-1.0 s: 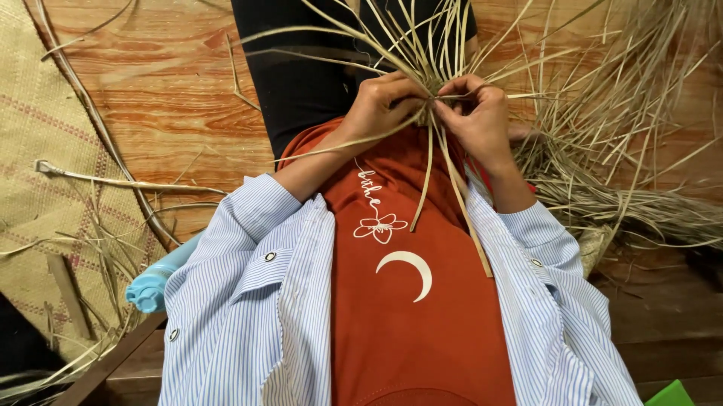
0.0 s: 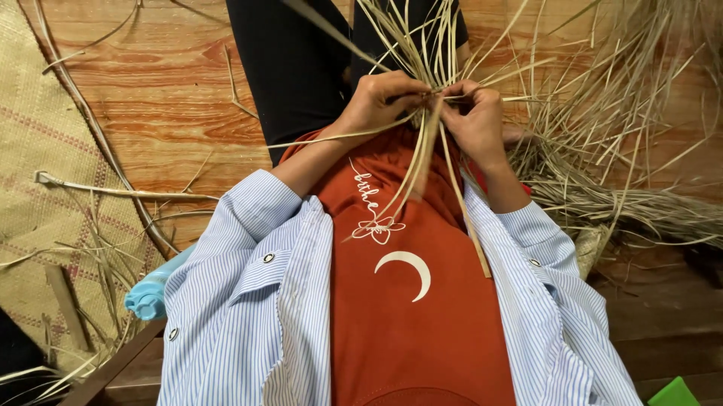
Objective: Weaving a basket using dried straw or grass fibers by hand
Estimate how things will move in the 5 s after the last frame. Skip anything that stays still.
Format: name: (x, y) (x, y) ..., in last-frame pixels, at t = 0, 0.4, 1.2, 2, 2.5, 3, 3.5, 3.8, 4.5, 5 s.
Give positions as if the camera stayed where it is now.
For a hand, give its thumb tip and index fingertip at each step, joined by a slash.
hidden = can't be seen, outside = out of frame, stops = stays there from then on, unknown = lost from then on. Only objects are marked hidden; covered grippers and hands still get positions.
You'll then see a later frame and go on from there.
left hand: (417, 101)/(426, 90) (420, 109)/(428, 98) (425, 108)/(428, 95) (414, 88)/(414, 86) (431, 111)/(424, 104) (423, 104)/(420, 106) (420, 102)/(419, 100) (417, 103)/(421, 98) (416, 106)/(421, 99) (422, 111)/(429, 108)
right hand: (431, 104)/(436, 98) (431, 110)/(435, 97) (430, 105)/(433, 95) (431, 99)/(429, 91) (436, 96)/(434, 93) (426, 99)/(429, 96) (422, 108)/(421, 101) (427, 103)/(427, 101) (417, 117)/(424, 102) (430, 105)/(430, 102)

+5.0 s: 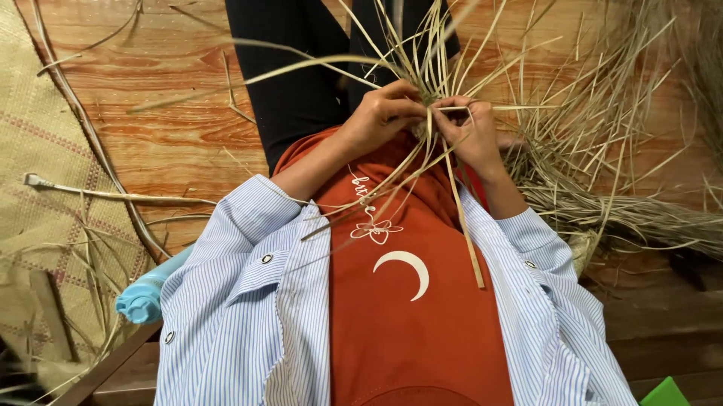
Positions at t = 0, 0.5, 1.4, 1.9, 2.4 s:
left hand: (420, 116)/(426, 113) (411, 109)/(420, 101) (413, 111)/(419, 106) (424, 91)/(426, 86) (425, 135)/(431, 125)
right hand: (427, 111)/(428, 108) (419, 119)/(423, 108) (491, 73)/(485, 64) (464, 167)/(502, 106) (443, 129)/(436, 121)

